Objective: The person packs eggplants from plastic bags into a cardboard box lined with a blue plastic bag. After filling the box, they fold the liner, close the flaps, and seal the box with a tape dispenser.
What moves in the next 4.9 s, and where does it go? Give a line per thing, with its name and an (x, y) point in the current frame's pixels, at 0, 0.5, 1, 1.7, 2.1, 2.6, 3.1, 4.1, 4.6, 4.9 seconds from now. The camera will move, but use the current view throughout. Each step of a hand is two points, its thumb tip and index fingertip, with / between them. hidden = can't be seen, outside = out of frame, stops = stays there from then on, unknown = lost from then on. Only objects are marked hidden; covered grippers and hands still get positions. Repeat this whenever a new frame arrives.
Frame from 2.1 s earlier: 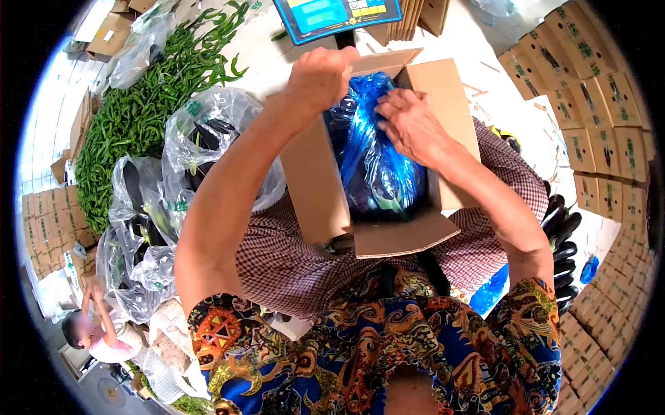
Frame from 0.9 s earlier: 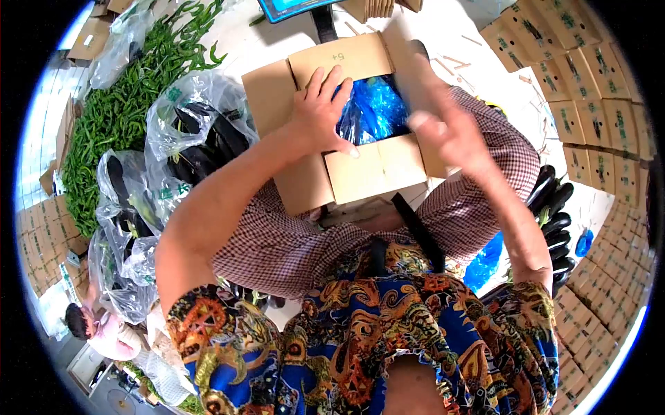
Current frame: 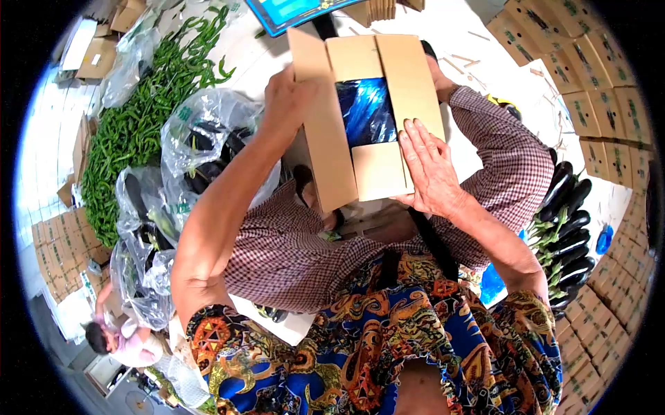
cardboard box: (368, 116) (374, 108) (378, 110) (388, 109) (382, 110) (379, 106) (380, 109) (389, 118) (393, 113) (393, 113)
yellow tape dispenser: (504, 106) (504, 106) (504, 106) (504, 106) (504, 106) (509, 118) (513, 101) (369, 60) (343, 64) (339, 69)
left hand: (317, 80)/(317, 73) (387, 83)/(364, 39) (381, 61)/(374, 29) (382, 51)/(378, 27) (376, 39)/(372, 23) (378, 40)/(373, 26) (376, 39)/(371, 24) (378, 44)/(370, 34) (308, 59)/(332, 61) (324, 74)/(335, 72)
right hand: (397, 194)/(407, 133) (385, 187)/(391, 122) (393, 188)/(391, 121) (516, 120)/(520, 102) (511, 134)/(522, 120) (512, 134)/(520, 128) (512, 117)/(517, 117) (385, 92)/(387, 56) (377, 97)/(382, 62) (379, 99)/(381, 65)

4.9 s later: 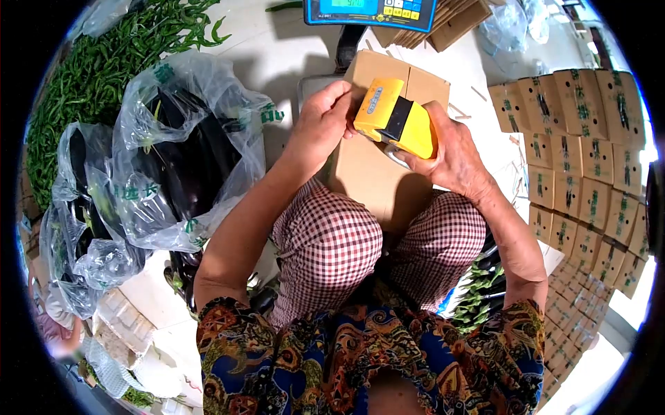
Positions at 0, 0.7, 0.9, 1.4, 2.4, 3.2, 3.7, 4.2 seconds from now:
yellow tape dispenser: (396, 119) (399, 128) (397, 128) (391, 130) (400, 132) (520, 162) (515, 120) (435, 128)
left hand: (354, 99)/(364, 100) (287, 101)/(283, 118) (285, 103)/(284, 118) (321, 122)/(321, 118) (412, 88)/(406, 58) (412, 79)/(410, 62) (387, 38)/(444, 95) (324, 109)/(325, 104)
right hand: (403, 153)/(420, 120) (422, 152)/(430, 122) (422, 153)/(429, 123) (421, 152)/(422, 124) (421, 157)/(431, 131) (514, 181)/(525, 165) (515, 156)/(510, 103) (443, 162)/(451, 126)

